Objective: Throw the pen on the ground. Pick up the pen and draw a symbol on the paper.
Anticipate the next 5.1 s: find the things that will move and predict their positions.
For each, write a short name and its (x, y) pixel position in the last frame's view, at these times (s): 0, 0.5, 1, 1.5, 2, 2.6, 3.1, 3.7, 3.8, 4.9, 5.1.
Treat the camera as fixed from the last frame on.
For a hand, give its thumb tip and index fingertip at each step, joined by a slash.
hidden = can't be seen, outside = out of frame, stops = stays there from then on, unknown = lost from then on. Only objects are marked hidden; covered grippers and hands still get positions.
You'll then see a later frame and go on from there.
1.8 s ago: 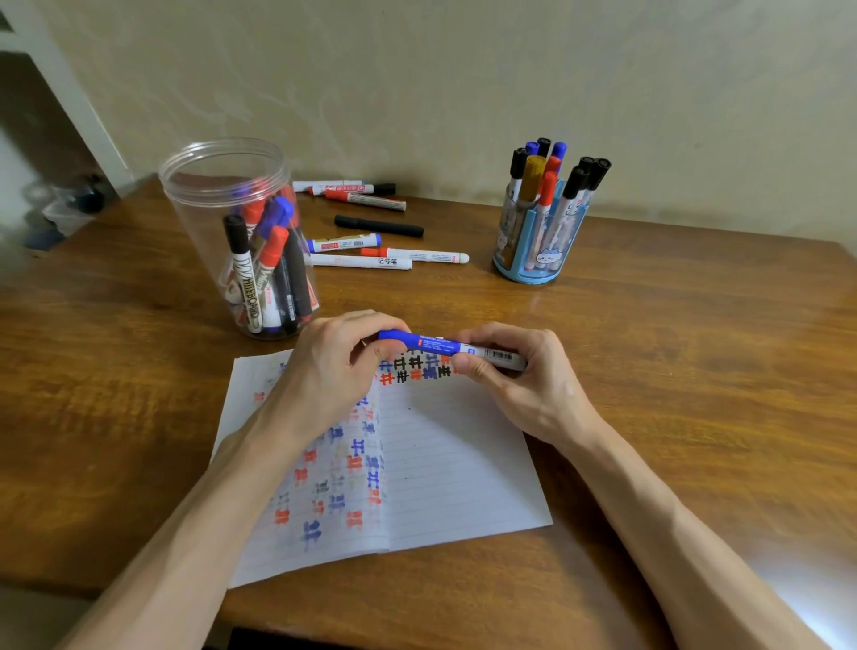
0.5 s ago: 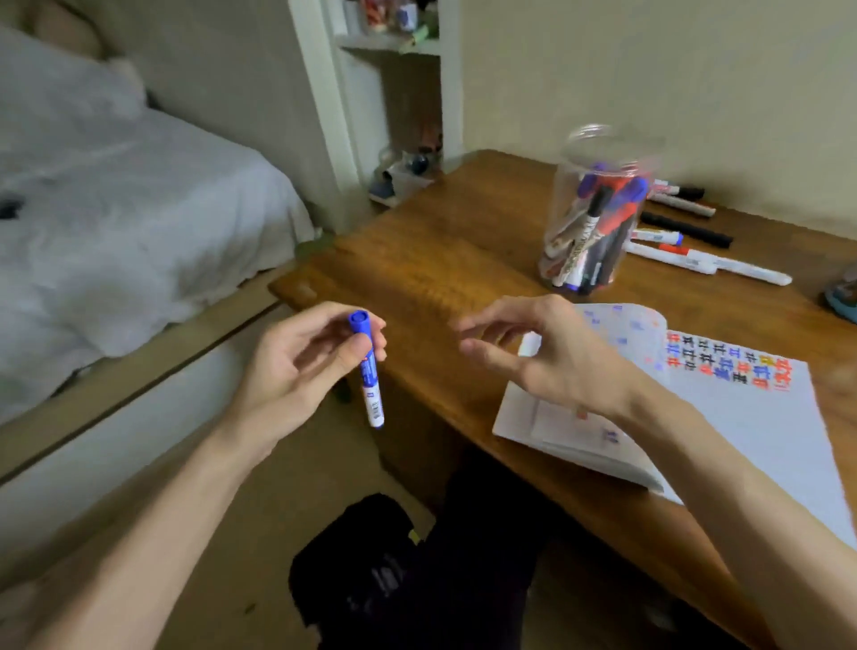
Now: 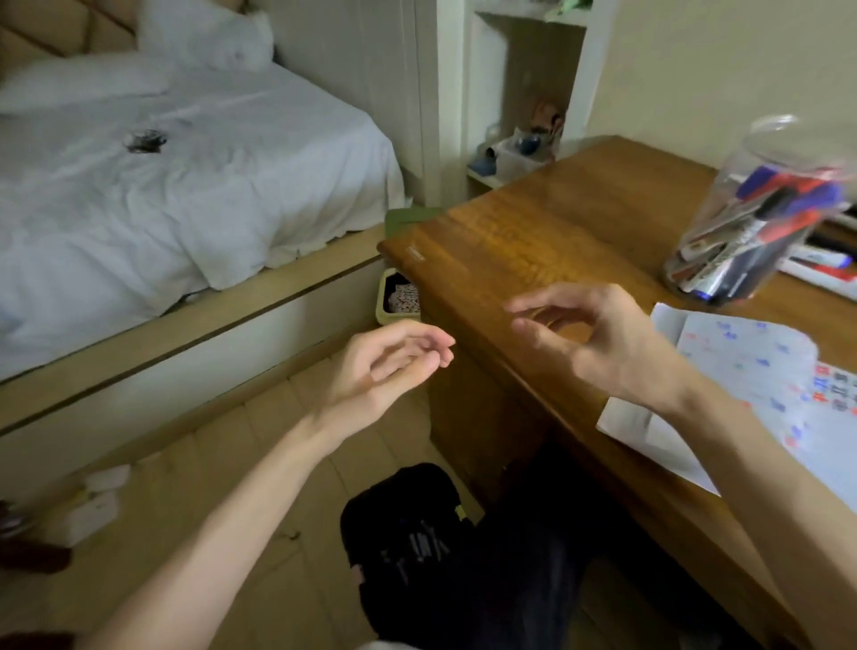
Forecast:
all-white marker: (820, 279) (820, 279) (820, 279) (820, 279) (844, 239) outside outside outside outside stops
blue-capped marker with gold label: (818, 256) (818, 256) (818, 256) (818, 256) (814, 218) (816, 235) (832, 288) outside outside (825, 321) (825, 321)
red-capped marker with printed label: outside outside outside outside (839, 222) (845, 249) outside outside outside stops
black-capped white marker with red print: outside outside outside outside (837, 203) (838, 239) outside outside outside stops
white marker with light blue ends: (801, 188) (801, 188) (801, 188) (801, 188) (776, 188) (788, 221) (801, 268) (828, 303) stops
left hand: (434, 359)/(446, 347) (737, 381)/(741, 366) outside outside outside/(852, 190) outside outside outside outside outside outside
right hand: (515, 325)/(502, 309) (855, 361)/(841, 344) outside outside outside outside outside outside outside outside outside

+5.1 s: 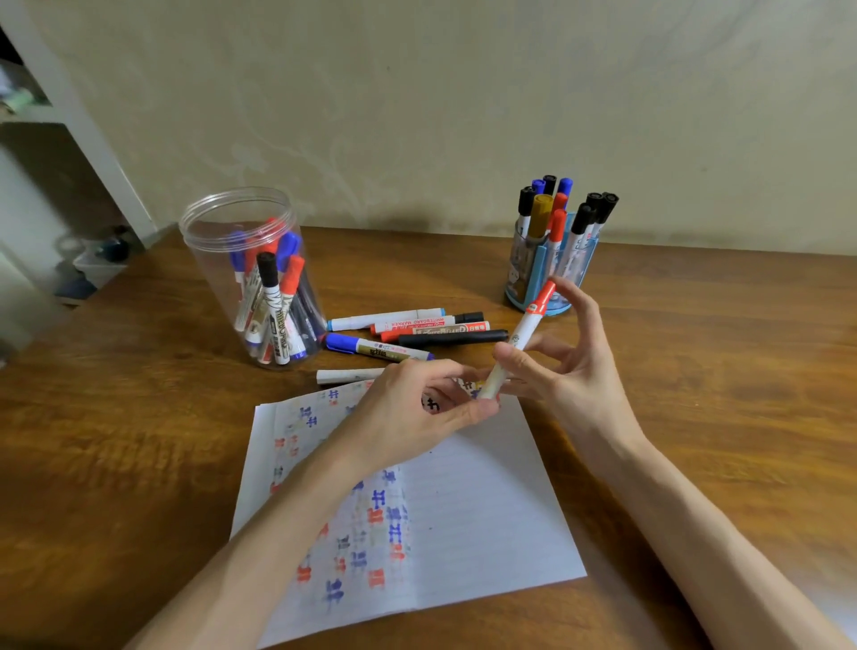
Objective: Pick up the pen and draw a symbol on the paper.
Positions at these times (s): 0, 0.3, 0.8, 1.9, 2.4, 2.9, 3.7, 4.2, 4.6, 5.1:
slim white marker with red cap: (517, 340) (518, 342) (526, 350) (556, 356) (542, 361) (542, 364) (544, 366) (550, 363) (555, 360) (563, 358)
left hand: (498, 402)/(494, 376) (489, 419)/(488, 395) (495, 415)/(492, 390) (430, 363)/(433, 350) stops
right hand: (497, 359)/(551, 274) (504, 348)/(559, 270) (526, 339)/(568, 295) (510, 368)/(517, 369) (499, 377)/(505, 378) (499, 378)/(506, 383) (499, 381)/(507, 383) (503, 378)/(510, 381) (509, 372)/(515, 375) (515, 367)/(521, 372)

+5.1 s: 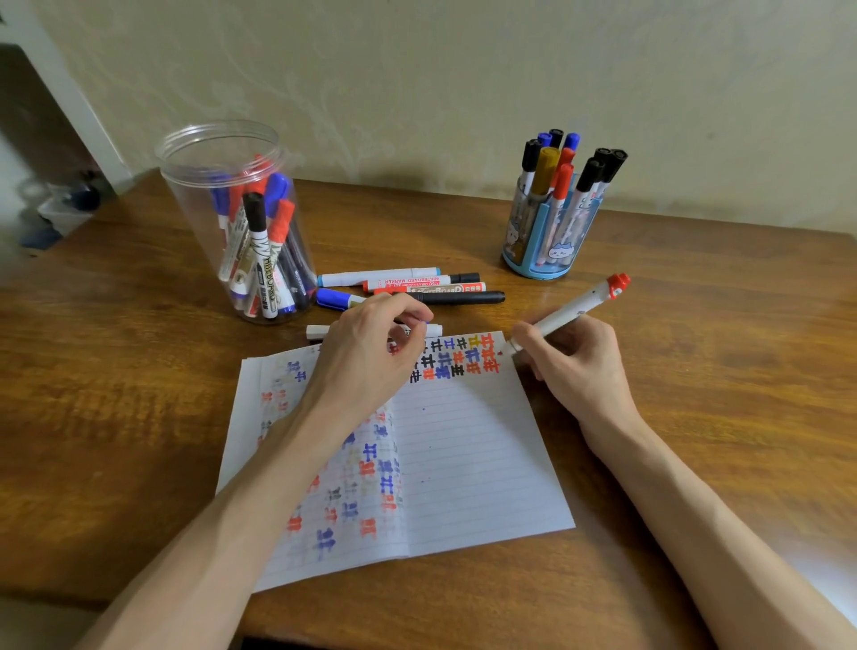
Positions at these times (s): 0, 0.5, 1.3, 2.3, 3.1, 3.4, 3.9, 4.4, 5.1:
slim white marker with red cap: (565, 315) (540, 309) (508, 319) (137, 36) (251, 256) stops
all-white marker: (375, 331) (375, 331) (375, 331) (375, 331) (375, 331) (375, 331) (382, 329) (414, 295) (479, 312)
left hand: (423, 322)/(429, 310) (423, 322)/(430, 311) (443, 320)/(448, 308) outside (234, 183)/(210, 151) (263, 217)/(211, 183) (284, 236)/(272, 204) (391, 313)/(388, 279) (421, 327)/(415, 353)
right hand: (513, 327)/(518, 332) (521, 306)/(560, 259) (480, 343)/(545, 241) (377, 292)/(369, 268) (398, 297)/(382, 280) (408, 297)/(394, 281) (405, 330)/(411, 308) (453, 283)/(453, 286) (457, 303)/(447, 327)

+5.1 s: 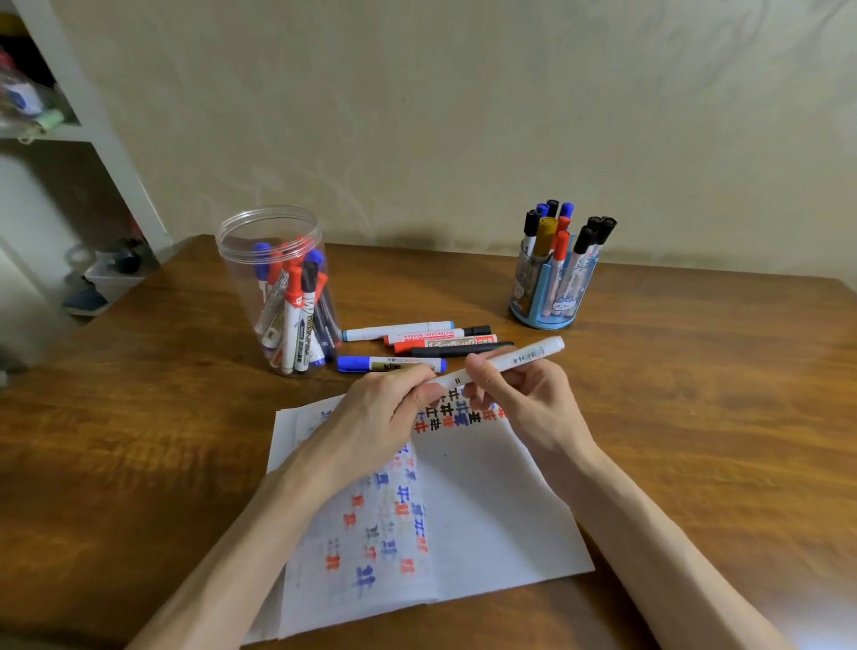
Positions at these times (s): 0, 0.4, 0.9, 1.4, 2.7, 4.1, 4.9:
all-white marker: (493, 366) (488, 364) (489, 367) (548, 340) (462, 387) stops
left hand: (441, 380)/(435, 403) (441, 382)/(437, 399) (440, 389)/(445, 406) (421, 377)/(433, 394) (394, 390)/(398, 397) (395, 392)/(401, 396) (402, 400)/(404, 389)
right hand: (472, 357)/(464, 379) (466, 355)/(462, 391) (458, 369)/(450, 385) (510, 337)/(502, 349) (430, 403)/(430, 417) (431, 403)/(434, 419) (433, 412)/(437, 425)

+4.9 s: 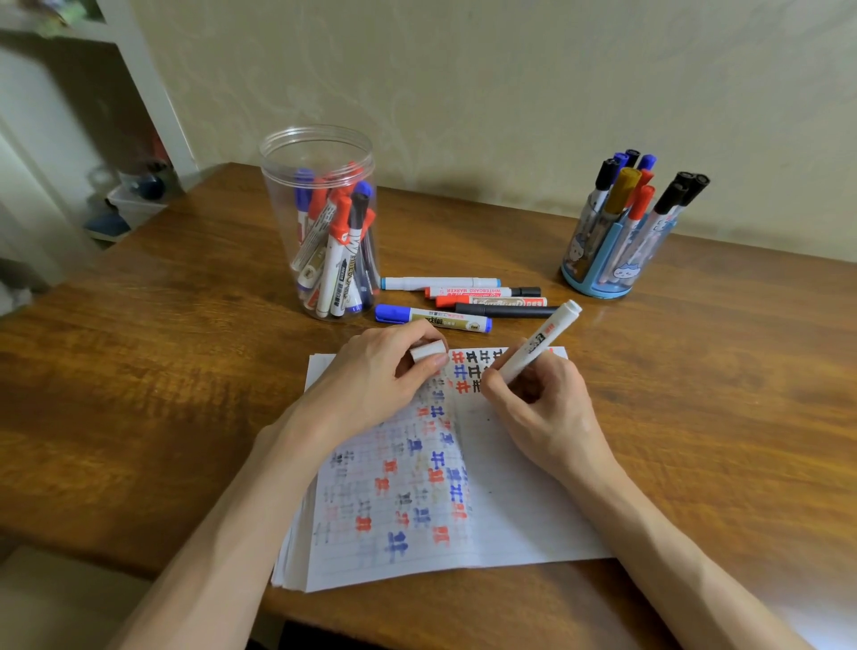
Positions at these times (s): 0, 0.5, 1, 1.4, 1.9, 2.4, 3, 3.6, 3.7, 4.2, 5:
all-white marker: (533, 346) (559, 337) (513, 345) (502, 359) (416, 338) outside hidden hidden hidden hidden hidden
blue-capped marker with gold label: (433, 319) (433, 319) (433, 319) (433, 319) (433, 319) (433, 319) (433, 319) (433, 319) (433, 319) (439, 323) (554, 328)
left hand: (448, 356)/(450, 346) (466, 361)/(456, 338) (460, 348)/(459, 335) (438, 353)/(456, 331) (410, 314)/(408, 308) outside outside (419, 357)/(419, 352) (434, 337)/(442, 324) (429, 324)/(434, 294) (500, 342)/(498, 333)
right hand: (483, 372)/(487, 387) (518, 330)/(512, 337) (535, 332)/(516, 342) (523, 364)/(513, 363) (449, 397)/(435, 370) (189, 478)/(155, 426) (80, 521)/(39, 477) (503, 365)/(490, 342) (508, 364)/(502, 340) (504, 357)/(503, 328) (551, 311)/(533, 355)

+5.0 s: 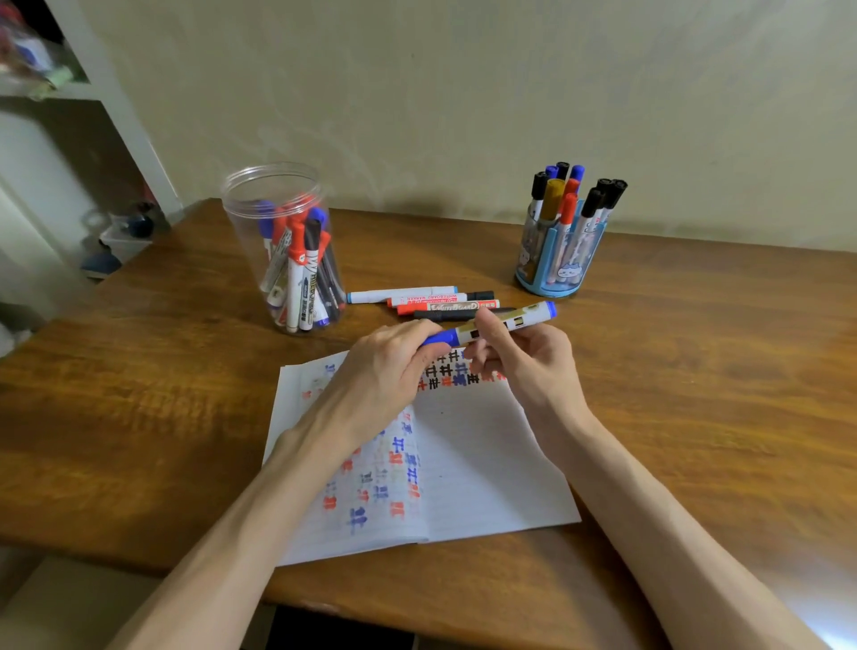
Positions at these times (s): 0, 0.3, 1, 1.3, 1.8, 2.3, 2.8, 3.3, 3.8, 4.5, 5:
blue-capped marker with gold label: (490, 326) (492, 323) (478, 329) (482, 330) (482, 337) (503, 330) (469, 355) (471, 354) (468, 356) (467, 359) (474, 353)
left hand: (444, 342)/(445, 334) (437, 335)/(444, 359) (448, 356)/(449, 335) (443, 343)/(449, 361) (445, 359)/(447, 352) (407, 350)/(417, 345) (398, 359)/(406, 354) stops
right hand: (483, 310)/(475, 351) (481, 308)/(476, 351) (461, 313)/(454, 353) (460, 318)/(453, 347) (459, 313)/(456, 360) (467, 321)/(469, 357) (434, 362)/(437, 373) (437, 362)/(441, 375) (434, 365)/(441, 378) (433, 364)/(439, 377) (439, 361)/(443, 377)

